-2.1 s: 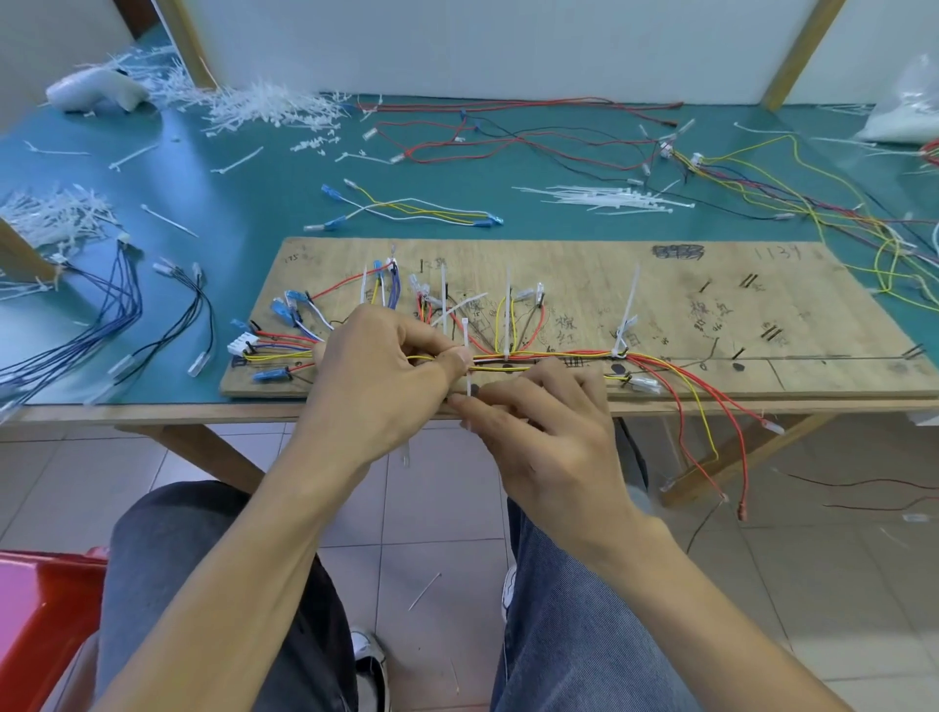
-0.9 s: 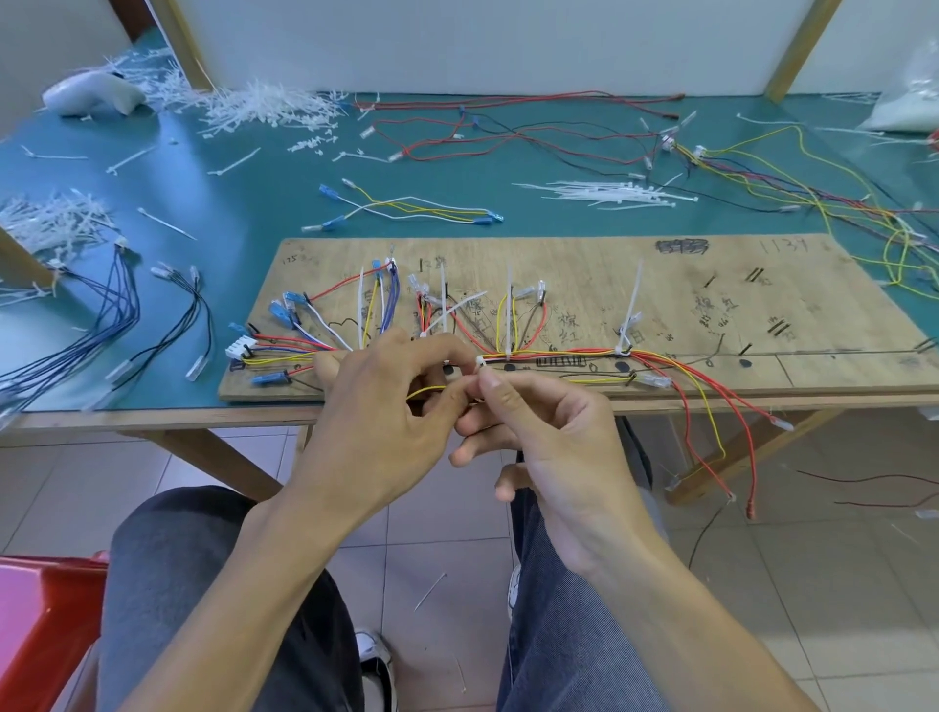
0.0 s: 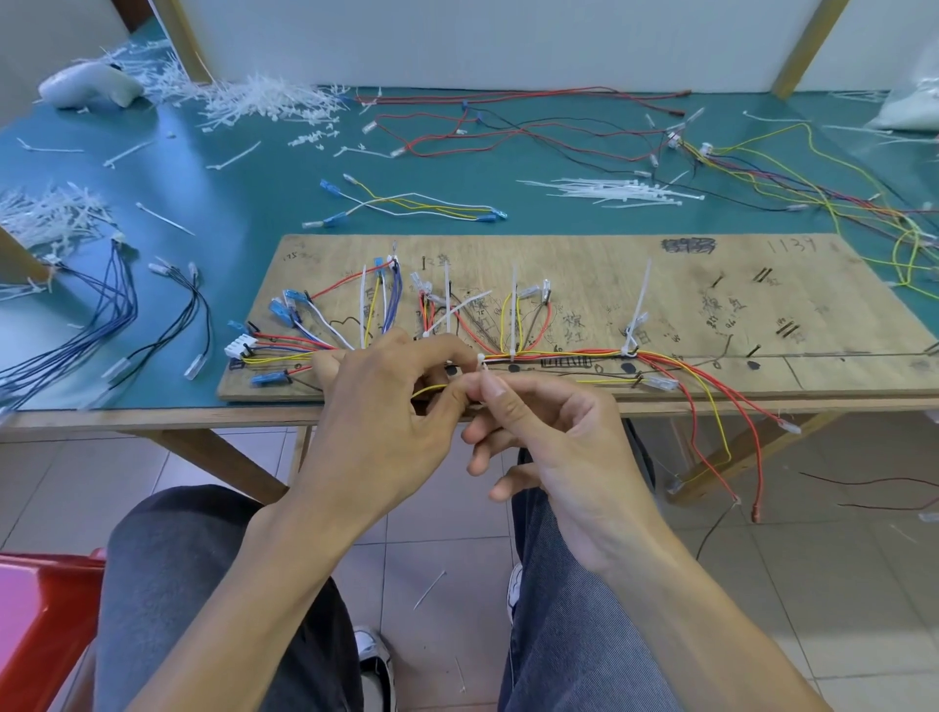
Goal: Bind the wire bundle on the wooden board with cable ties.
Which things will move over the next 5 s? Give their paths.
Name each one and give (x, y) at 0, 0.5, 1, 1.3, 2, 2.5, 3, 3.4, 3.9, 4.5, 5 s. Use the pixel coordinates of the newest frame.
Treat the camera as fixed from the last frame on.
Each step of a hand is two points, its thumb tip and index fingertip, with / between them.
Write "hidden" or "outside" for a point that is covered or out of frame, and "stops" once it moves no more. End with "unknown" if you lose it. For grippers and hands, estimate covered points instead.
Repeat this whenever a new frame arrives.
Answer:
wooden board: (580, 314) (580, 314) (580, 314) (580, 314) (580, 314) (580, 314) (580, 314) (580, 314) (594, 304) (607, 302) (508, 299)
multicolored wire bundle: (499, 355) (500, 356) (499, 352) (499, 350) (504, 351) (503, 354) (500, 356) (498, 357) (501, 356) (500, 358) (397, 354)
white cable tie: (481, 363) (483, 364) (476, 363) (478, 362) (481, 348) (486, 342) (349, 381) stops
left hand: (478, 364)/(477, 341) (478, 372)/(489, 362) (482, 376)/(493, 389) (476, 358)/(487, 363) (469, 293)/(472, 318) (446, 147)/(456, 175) (424, 355)/(431, 347) (425, 337)/(420, 338) (424, 343)/(421, 336) (409, 342)/(419, 344) (298, 337)/(314, 339)
right hand: (490, 379)/(464, 389) (486, 370)/(473, 392) (484, 373)/(484, 375) (483, 372)/(483, 377) (478, 389)/(481, 393) (483, 390)/(483, 394) (594, 330)/(599, 332) (635, 311)/(633, 308) (633, 336)/(633, 331) (635, 334)/(631, 336) (550, 327)/(540, 330)

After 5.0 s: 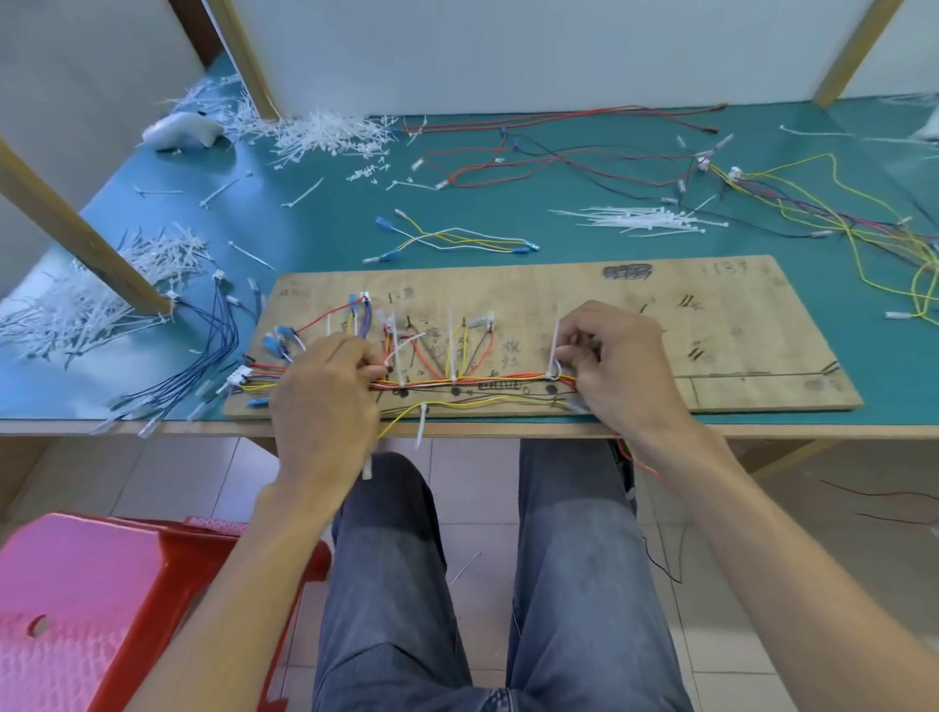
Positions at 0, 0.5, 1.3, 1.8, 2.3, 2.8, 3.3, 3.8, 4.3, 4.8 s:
wooden board: (536, 338) (505, 341) stops
multicolored wire bundle: (443, 382) (415, 383) (385, 385) (389, 387) (418, 386) stops
left hand: (365, 366)/(378, 369) (338, 374)/(349, 369) (544, 372)/(529, 341) (554, 371)/(556, 343) (560, 398)/(600, 359) (564, 412)/(616, 355) (567, 409)/(622, 354) (569, 412)/(623, 351) (574, 411)/(627, 352) (571, 427)/(626, 353)
right hand: (572, 358)/(562, 364) (544, 357)/(533, 366) (583, 382)/(589, 385) (611, 392)/(607, 391) (678, 375)/(681, 378) (686, 352)/(680, 352) (675, 351)/(674, 352) (681, 367)/(683, 354) (654, 456)/(674, 459) (737, 366)/(735, 367)

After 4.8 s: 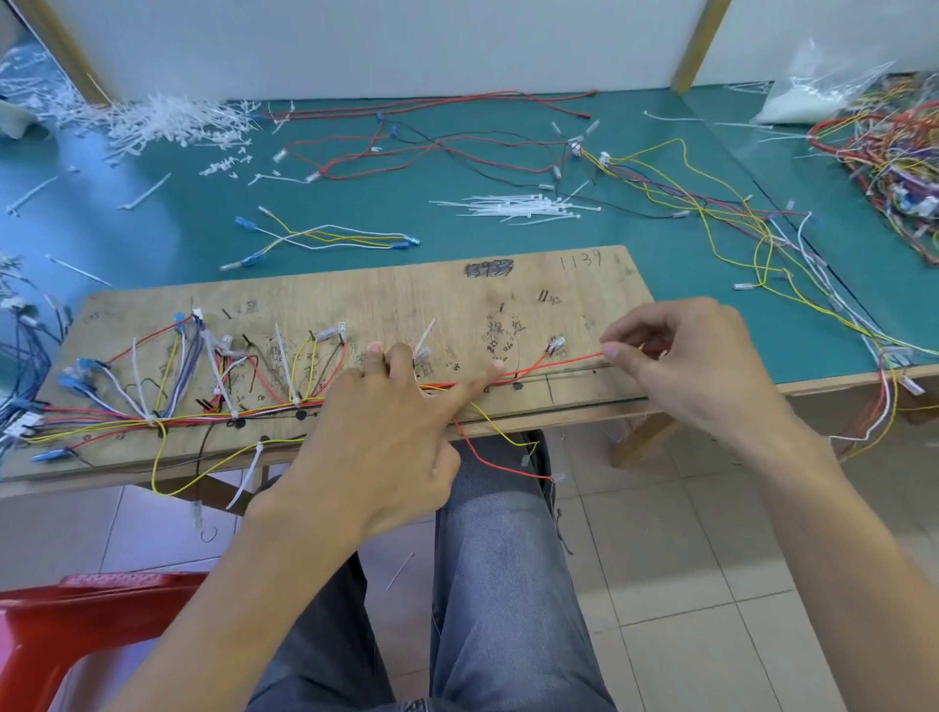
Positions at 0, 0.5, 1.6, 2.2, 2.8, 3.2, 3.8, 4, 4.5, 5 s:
right hand: (606, 349)/(603, 352) (571, 303)/(585, 285) (528, 279)/(537, 275) (538, 420)/(551, 437) (619, 422)/(609, 436) (660, 363)/(645, 356) (658, 349)/(657, 330) (667, 347)/(656, 327) (680, 351)/(669, 338) (708, 363)/(676, 349)

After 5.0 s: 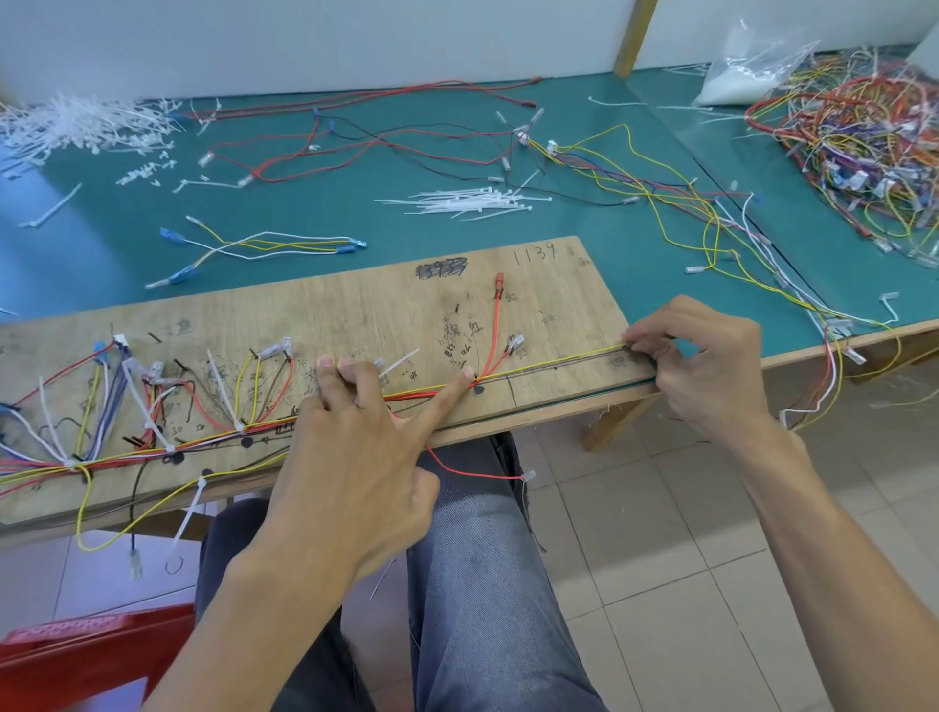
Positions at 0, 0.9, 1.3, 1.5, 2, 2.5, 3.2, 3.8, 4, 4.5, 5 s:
left hand: (420, 455)/(461, 355) (425, 461)/(465, 362) (387, 460)/(409, 341) (442, 464)/(445, 376) (445, 466)/(455, 387) (447, 464)/(461, 392) (477, 502)/(508, 439) (484, 467)/(511, 382) (483, 469)/(494, 373) (471, 473)/(483, 373) (468, 475)/(485, 372)
right hand: (666, 349)/(634, 338) (493, 499)/(505, 457) (567, 423)/(562, 421) (588, 399)/(564, 395) (544, 313)/(534, 314) (454, 286)/(455, 294) (456, 311)/(448, 295) (627, 400)/(609, 416) (638, 373)/(626, 378) (634, 332)/(629, 311) (640, 335)/(633, 319)

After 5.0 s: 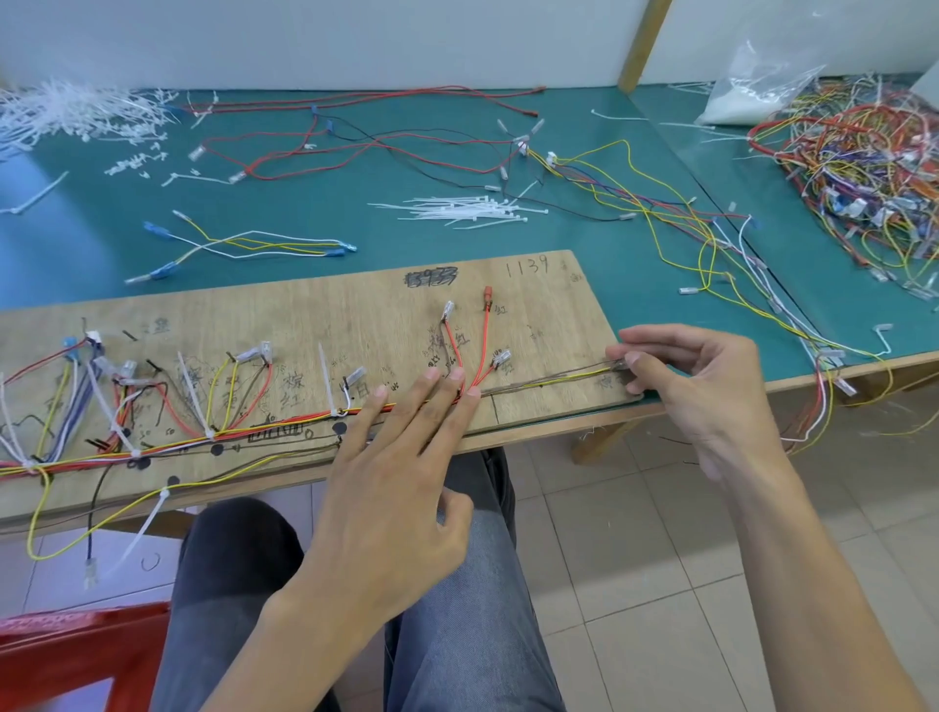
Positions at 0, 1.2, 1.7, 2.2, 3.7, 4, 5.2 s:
white cable tie: hidden hidden (484, 225) (461, 262) (454, 357) (457, 390) (456, 375)
left hand: (445, 494)/(468, 388) (421, 477)/(432, 403) (423, 479)/(439, 407) (429, 393)/(425, 368) (415, 397)/(418, 384) (433, 419)/(436, 408) (462, 388)/(410, 362)
right hand: (629, 357)/(622, 340) (515, 217)/(520, 219) (519, 225)/(519, 227) (494, 241)/(500, 232) (447, 360)/(451, 350) (449, 366)/(447, 379) (460, 379)/(453, 367)

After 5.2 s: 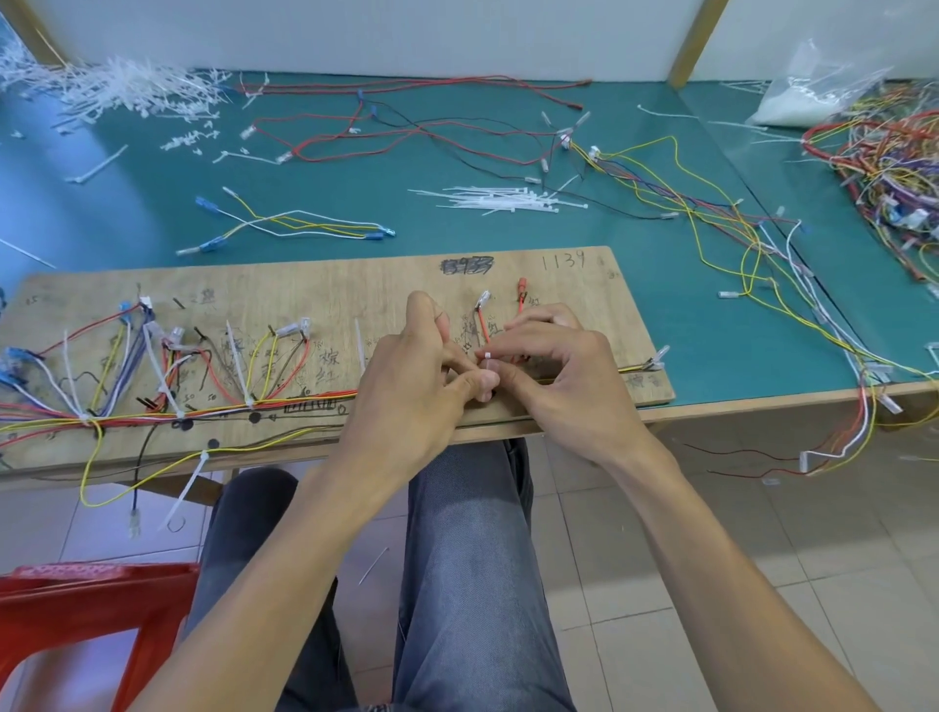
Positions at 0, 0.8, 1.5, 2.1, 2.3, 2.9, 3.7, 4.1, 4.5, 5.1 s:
white cable tie: (487, 363) (487, 364) (484, 368) (487, 356) (489, 347) (485, 357) (481, 342) stops
left hand: (493, 376)/(445, 346) (493, 365)/(446, 346) (485, 348)/(487, 359) (490, 334)/(494, 351) (485, 305)/(494, 320) (483, 334)/(485, 340) (480, 381)/(463, 376) (468, 377)/(462, 377) (476, 376)/(463, 373) (481, 373)/(462, 372)
right hand: (491, 367)/(485, 355) (488, 366)/(485, 360) (481, 379)/(485, 366) (486, 374)/(488, 371) (486, 383)/(486, 383) (486, 380)/(485, 381) (606, 386)/(611, 366) (629, 363)/(633, 374) (641, 360)/(635, 366) (631, 343)/(632, 355)

